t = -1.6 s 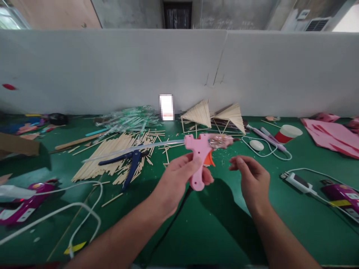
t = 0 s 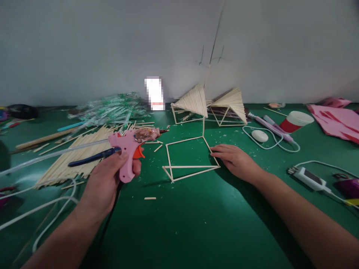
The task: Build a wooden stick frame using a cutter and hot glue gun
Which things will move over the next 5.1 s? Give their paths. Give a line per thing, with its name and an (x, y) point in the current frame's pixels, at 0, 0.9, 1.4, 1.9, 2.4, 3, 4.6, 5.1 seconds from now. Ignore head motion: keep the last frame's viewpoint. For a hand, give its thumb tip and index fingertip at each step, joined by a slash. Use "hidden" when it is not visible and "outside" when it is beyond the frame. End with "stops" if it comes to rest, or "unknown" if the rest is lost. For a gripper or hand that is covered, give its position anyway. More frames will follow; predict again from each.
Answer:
pink hot glue gun: (129, 144) (129, 158) (129, 170) (124, 189) (125, 194) (124, 195) hidden hidden
square wooden stick frame: (191, 158) (197, 162) stops
left hand: (129, 155)/(137, 167) (143, 173)/(139, 176) (145, 188)/(145, 186) (144, 194)/(142, 190) (141, 199)/(141, 189) (143, 199)/(139, 186) unknown
right hand: (224, 157)/(209, 156) (210, 178)/(202, 165) (193, 184)/(189, 173) (195, 182)/(189, 178) (194, 181)/(189, 176) (196, 180)/(190, 176) (194, 179)/(187, 175) (194, 179)/(187, 175)

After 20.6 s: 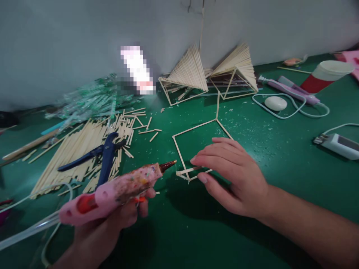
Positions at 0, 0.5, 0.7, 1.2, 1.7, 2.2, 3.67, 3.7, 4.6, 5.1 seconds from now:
pink hot glue gun: (110, 196) (128, 178) (130, 167) hidden (174, 225) (161, 138) hidden hidden (293, 131) (273, 131)
left hand: (134, 203)/(142, 189) (154, 183)/(158, 192) (147, 179)/(157, 187) unknown
right hand: (202, 174)/(191, 166) (242, 183)/(225, 172) unknown

